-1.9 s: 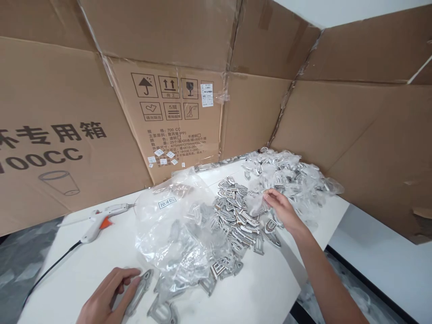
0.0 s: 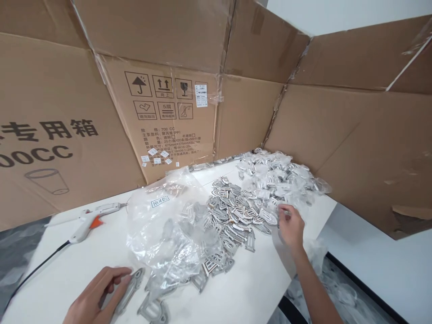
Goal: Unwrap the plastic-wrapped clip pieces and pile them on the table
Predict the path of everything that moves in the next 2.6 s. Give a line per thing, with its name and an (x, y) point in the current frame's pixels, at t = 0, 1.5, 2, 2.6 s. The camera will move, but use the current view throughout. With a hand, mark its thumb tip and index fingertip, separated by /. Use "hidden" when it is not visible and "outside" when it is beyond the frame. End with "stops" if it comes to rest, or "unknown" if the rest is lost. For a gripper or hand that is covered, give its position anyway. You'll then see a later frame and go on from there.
plastic-wrapped metal clip: (269, 215) (265, 220) (257, 216) (261, 199)
right hand: (281, 207)/(279, 207) (273, 219)/(273, 220) (262, 211)/(261, 213) (262, 178)/(262, 181)

